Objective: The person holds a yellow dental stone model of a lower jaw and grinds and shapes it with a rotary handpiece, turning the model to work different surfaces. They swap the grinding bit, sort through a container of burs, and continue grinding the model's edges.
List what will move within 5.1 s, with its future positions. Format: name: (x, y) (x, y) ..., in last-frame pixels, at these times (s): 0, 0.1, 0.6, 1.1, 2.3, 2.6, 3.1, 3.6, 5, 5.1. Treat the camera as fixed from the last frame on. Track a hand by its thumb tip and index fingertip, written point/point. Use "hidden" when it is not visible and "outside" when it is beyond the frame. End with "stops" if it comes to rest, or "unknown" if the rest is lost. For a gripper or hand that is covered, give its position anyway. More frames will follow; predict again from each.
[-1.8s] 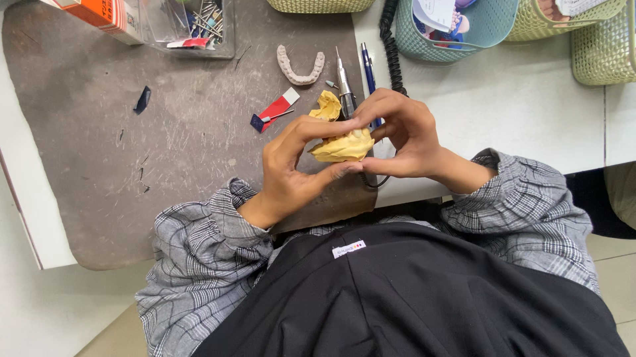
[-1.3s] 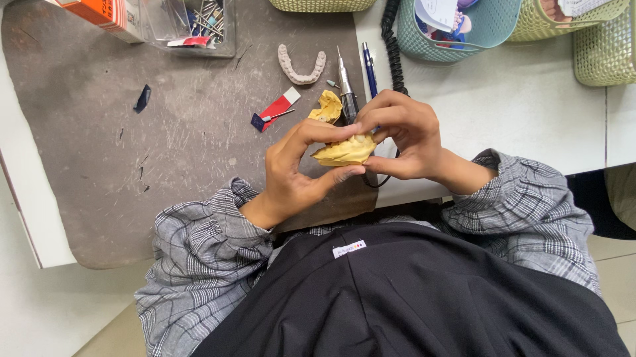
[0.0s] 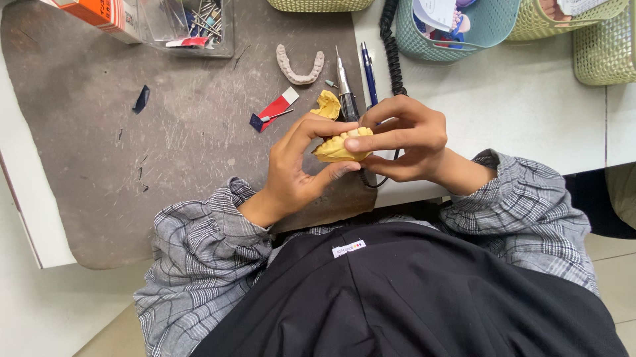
yellow lower jaw dental model: (343, 147) (343, 148) (344, 151) (345, 129) (342, 130) (340, 129) (337, 132) (336, 131) (340, 140) (339, 138)
left hand: (357, 165)/(345, 126) (357, 167)/(345, 128) (358, 171)/(340, 136) (347, 151)/(341, 115) (341, 149)/(346, 109) (341, 146)/(342, 112) (337, 149)/(338, 115) (339, 148)/(337, 116) (340, 159)/(341, 125) (343, 158)/(340, 125)
right hand: (355, 156)/(355, 142) (355, 157)/(357, 147) (357, 155)/(362, 121) (371, 124)/(367, 118) (364, 129)/(365, 122) (364, 125)/(365, 120) (361, 128)/(363, 124) (361, 124)/(363, 119) (365, 140)/(364, 130) (366, 136)/(365, 127)

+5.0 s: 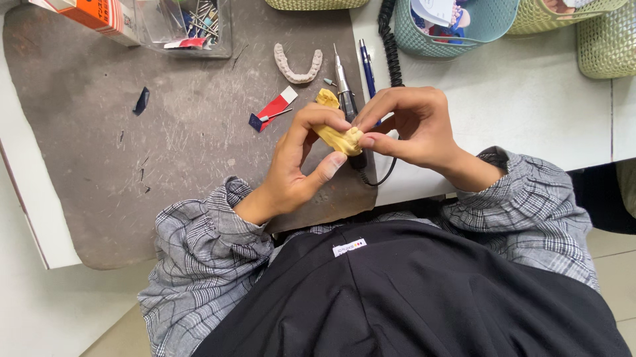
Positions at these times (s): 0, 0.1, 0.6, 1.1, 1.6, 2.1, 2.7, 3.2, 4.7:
yellow lower jaw dental model: (340, 139) (339, 136) (340, 138) (336, 133) (339, 140) (328, 167) (318, 154) stops
small ivory dental crown: (356, 133) (356, 130) (350, 131) (357, 131) (364, 137) (369, 141) (361, 137) (354, 138) hidden
left hand: (340, 157)/(341, 124) (343, 157)/(340, 123) (344, 161)/(327, 129) (341, 155)/(330, 119) (342, 164)/(332, 126) (335, 183)/(338, 162) (353, 154)/(336, 133) (345, 148)/(341, 134) (300, 103)/(296, 95)
right hand: (365, 138)/(364, 128) (366, 135)/(365, 125) (361, 147)/(365, 124) (365, 133)/(363, 122) (369, 139)/(368, 129) (370, 146)/(373, 136) (364, 141)/(370, 128) (358, 144)/(365, 132) (338, 129)/(338, 57)

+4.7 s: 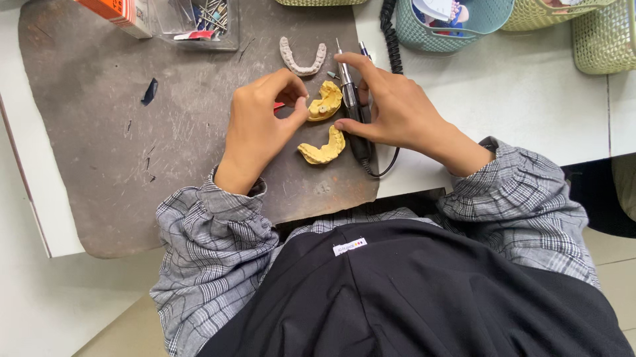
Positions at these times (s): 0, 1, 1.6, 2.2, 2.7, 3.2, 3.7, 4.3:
black and silver rotary handpiece: (352, 105) (371, 117) (387, 133) (386, 139) (380, 137) (373, 137) stops
thin metal bur: (338, 44) (376, 56) (417, 70) (348, 62) (347, 94) stops
green-tipped grinding bur: (333, 75) (333, 75) (333, 75) (335, 76) (411, 47) (423, 36) (424, 40) (415, 47)
left hand: (303, 99)/(299, 91) (370, 154)/(378, 113) (385, 168)/(375, 144) (383, 176)/(374, 153) (379, 172)/(367, 151) (373, 168)/(365, 150) stops
right hand: (340, 126)/(340, 55) (373, 136)/(353, 68) (438, 47)/(417, 71) (344, 87)/(345, 75) (414, 47)/(412, 33) (418, 54)/(413, 46) (408, 65)/(415, 43) (404, 71)/(410, 38)

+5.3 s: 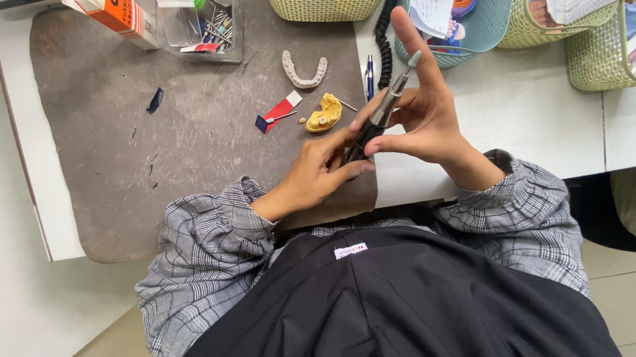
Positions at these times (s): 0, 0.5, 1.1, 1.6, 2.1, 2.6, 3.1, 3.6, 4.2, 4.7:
small ivory dental crown: (302, 120) (302, 120) (301, 121) (335, 120) (347, 130) (347, 133) (351, 129) (348, 126) (348, 125) (357, 112)
black and silver rotary handpiece: (374, 124) (361, 128) (449, 104) (416, 124) (408, 133) (407, 139) (410, 125) (408, 124) (407, 128) (417, 114)
green-tipped grinding bur: (412, 62) (372, 39) (388, 25) (365, 45) (357, 55) (352, 62) (348, 58) (346, 55) (348, 56) (358, 43)
left hand: (364, 169)/(362, 128) (361, 170)/(372, 149) (300, 125)/(301, 116) (331, 128)/(332, 117) (339, 138)/(341, 131) (341, 138)/(345, 131) (342, 137)/(343, 123) (341, 132)/(344, 122) (342, 146)/(332, 116) (335, 186)/(333, 137)
right hand: (366, 145)/(413, 20) (369, 123)/(346, 118) (436, 107)/(413, 69) (365, 126)/(387, 109) (356, 131)/(380, 119) (355, 138)/(374, 125) (359, 131)/(381, 111) (356, 127)/(379, 108) (356, 127)/(377, 112) (362, 114)/(388, 97)

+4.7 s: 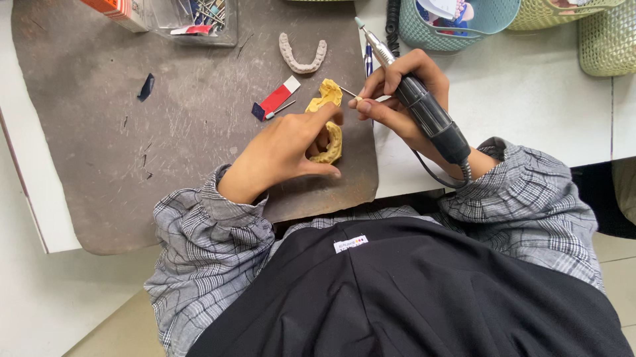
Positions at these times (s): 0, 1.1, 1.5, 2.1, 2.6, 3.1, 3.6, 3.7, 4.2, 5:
yellow lower jaw dental model: (325, 145) (329, 117) (329, 122) (332, 125) (330, 123) (333, 130) (333, 131) (335, 130) (337, 142) (335, 151)
small ivory dental crown: (359, 99) (351, 104) (346, 111) hidden hidden hidden hidden hidden hidden (351, 158)
black and silver rotary handpiece: (420, 101) (415, 107) (404, 115) (401, 124) (398, 133) (398, 139) (417, 124) (417, 120) (414, 140) (410, 148)
green-tipped grinding bur: (361, 25) (357, 30) (352, 37) (351, 42) (356, 51) (358, 61) (364, 45) (362, 42) (351, 66) (356, 73)
left hand: (335, 176)/(333, 125) (334, 116)/(326, 95) (339, 123)/(333, 102) (337, 123)/(338, 99) (335, 123)/(330, 98) (341, 132)/(330, 106) (343, 142)/(331, 121) (344, 139)/(335, 123) (342, 151)/(344, 150) (340, 161)/(337, 168)
right hand: (364, 101)/(390, 83) (360, 105)/(385, 88) (355, 112)/(373, 98) (349, 125)/(369, 107) (349, 157)/(368, 113) (347, 160)/(369, 124) (364, 130)/(388, 104) (364, 134)/(388, 104) (358, 147)/(381, 128) (357, 163)/(375, 138)

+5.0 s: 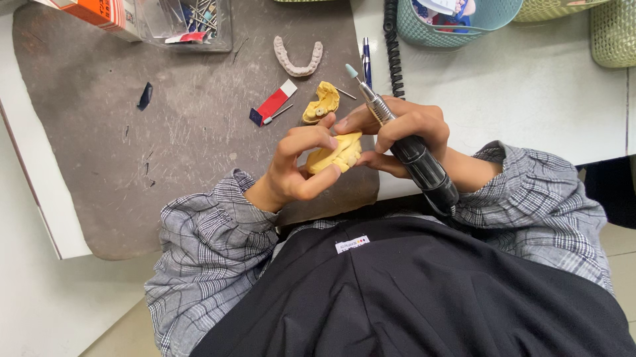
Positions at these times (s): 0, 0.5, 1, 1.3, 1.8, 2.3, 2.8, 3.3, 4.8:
yellow lower jaw dental model: (335, 154) (346, 122) (324, 128) (330, 130) (330, 134) (330, 126) (331, 126) (348, 141) (338, 146)
small ivory dental crown: (352, 160) (344, 145) (337, 130) (341, 124) (343, 127) (349, 120) (352, 119) (360, 118) (341, 124)
black and silver rotary handpiece: (411, 149) (416, 135) (408, 141) (408, 141) (415, 135) (419, 120) (418, 118) (428, 112) (426, 146)
green-tipped grinding bur: (354, 73) (386, 39) (347, 61) (352, 56) (356, 49) (355, 38) (357, 36) (365, 27) (347, 94)
left hand: (342, 162)/(338, 169) (353, 156)/(326, 122) (350, 146)/(316, 102) (351, 150)/(319, 107) (353, 153)/(336, 115) (350, 145)/(328, 106) (349, 147)/(333, 110) (347, 158)/(348, 142) (335, 122)/(332, 112)
right hand: (357, 165)/(376, 139) (362, 137)/(390, 114) (355, 152)/(377, 127) (355, 150)/(377, 122) (359, 140)/(386, 115) (360, 117)/(385, 98) (359, 119)/(386, 96) (366, 117)/(401, 94) (374, 144)/(372, 100)

